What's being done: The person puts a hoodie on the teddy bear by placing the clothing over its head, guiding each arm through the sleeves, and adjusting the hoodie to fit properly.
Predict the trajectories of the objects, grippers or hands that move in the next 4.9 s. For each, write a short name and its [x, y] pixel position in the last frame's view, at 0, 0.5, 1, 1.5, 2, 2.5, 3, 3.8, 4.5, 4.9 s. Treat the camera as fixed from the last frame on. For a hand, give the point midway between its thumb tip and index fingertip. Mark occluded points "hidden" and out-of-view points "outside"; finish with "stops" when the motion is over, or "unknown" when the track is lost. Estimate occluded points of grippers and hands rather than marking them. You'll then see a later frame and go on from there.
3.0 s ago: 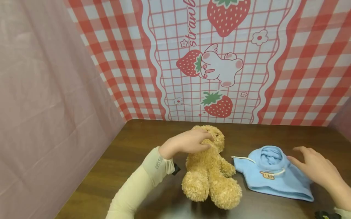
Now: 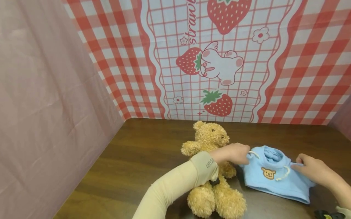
tan teddy bear: [217, 175] [217, 175] [217, 175] [217, 175] [217, 175] [217, 175] [217, 175] [217, 175] [213, 169] [210, 165]
light blue toy hoodie: [273, 173] [266, 159] [259, 150] [244, 139] [231, 134] [217, 133] [210, 137] [214, 140] [215, 140] [209, 140]
left hand: [249, 159] [244, 138] [234, 128] [219, 120] [204, 115] [192, 116] [187, 125] [197, 134] [204, 141] [199, 142]
right hand: [296, 165] [290, 151] [280, 140] [269, 133] [260, 125] [244, 124] [237, 135] [228, 151] [236, 147] [232, 144]

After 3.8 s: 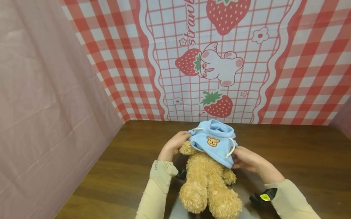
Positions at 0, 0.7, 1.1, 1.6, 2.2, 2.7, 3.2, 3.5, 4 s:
tan teddy bear: [206, 170] [214, 172] [211, 168] stops
light blue toy hoodie: [214, 141] [216, 142] [210, 141] [207, 141] [210, 141] [211, 141] [212, 139] [212, 138] [214, 131]
left hand: [197, 135] [204, 143] [199, 144] [191, 136] [191, 138] [205, 151] [201, 150] [200, 145] [202, 126]
right hand: [229, 153] [236, 149] [233, 146] [232, 139] [236, 140] [227, 140] [228, 150] [230, 145] [232, 127]

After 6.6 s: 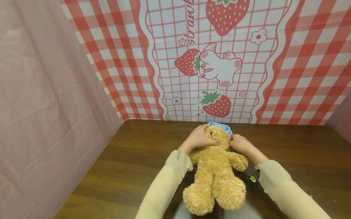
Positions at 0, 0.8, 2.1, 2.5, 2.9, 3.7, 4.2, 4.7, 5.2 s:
tan teddy bear: [213, 165] [219, 162] [219, 164] [221, 164] [222, 163] [225, 167] [226, 168] [228, 170] [228, 163]
light blue toy hoodie: [223, 127] [228, 130] [222, 129] [219, 130] [218, 134] [218, 135] [220, 135] [219, 133] [221, 130]
left hand: [217, 133] [216, 129] [216, 133] [215, 135] [213, 141] [207, 140] [209, 137] [213, 139] [210, 143]
right hand: [234, 144] [234, 135] [223, 140] [227, 144] [232, 145] [234, 148] [231, 147] [230, 146] [236, 141]

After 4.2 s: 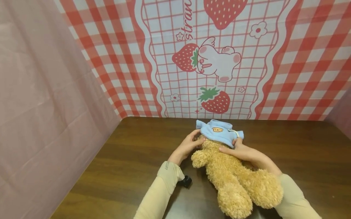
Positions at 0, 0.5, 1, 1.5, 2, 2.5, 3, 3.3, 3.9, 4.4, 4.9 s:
tan teddy bear: [225, 165] [227, 167] [227, 161] [228, 161] [219, 162] [216, 158] [215, 158] [215, 159] [218, 161] [220, 164] [220, 165]
light blue toy hoodie: [219, 132] [218, 130] [220, 127] [222, 125] [212, 125] [211, 122] [212, 124] [212, 128] [210, 130] [212, 132] [215, 135]
left hand: [208, 134] [211, 136] [209, 140] [212, 140] [208, 131] [204, 126] [206, 127] [207, 131] [209, 135] [212, 133] [211, 136]
right hand: [230, 144] [229, 143] [235, 137] [236, 134] [229, 136] [228, 136] [230, 141] [231, 145] [221, 131] [220, 136] [218, 146]

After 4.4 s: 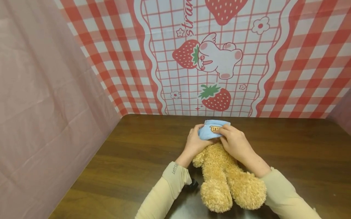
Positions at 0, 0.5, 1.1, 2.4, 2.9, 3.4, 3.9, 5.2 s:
tan teddy bear: [220, 162] [220, 163] [224, 167] [228, 169] [218, 168] [215, 167] [218, 169] [220, 173]
light blue toy hoodie: [213, 130] [216, 133] [219, 135] [220, 137] [216, 137] [214, 139] [218, 140] [221, 145]
left hand: [212, 131] [212, 134] [210, 135] [207, 143] [204, 140] [204, 140] [207, 140] [217, 143]
right hand: [220, 134] [219, 144] [233, 138] [236, 139] [233, 138] [230, 138] [233, 143] [233, 146]

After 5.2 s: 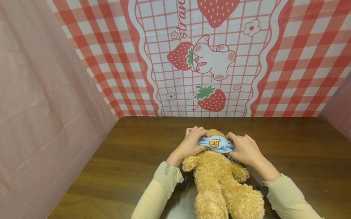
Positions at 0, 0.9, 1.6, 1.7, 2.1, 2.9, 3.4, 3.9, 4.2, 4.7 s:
tan teddy bear: [216, 172] [206, 168] [202, 172] [202, 173] [204, 174] [201, 168] [207, 174] [211, 175] [209, 170] [207, 173]
light blue toy hoodie: [216, 144] [214, 144] [212, 146] [212, 147] [213, 146] [209, 141] [209, 145] [210, 148] [205, 146] [204, 153]
left hand: [213, 143] [206, 136] [204, 135] [205, 136] [207, 134] [202, 124] [205, 132] [208, 132] [201, 127] [205, 130]
right hand: [228, 145] [221, 143] [216, 143] [218, 144] [222, 145] [218, 145] [225, 141] [227, 139] [218, 144] [218, 156]

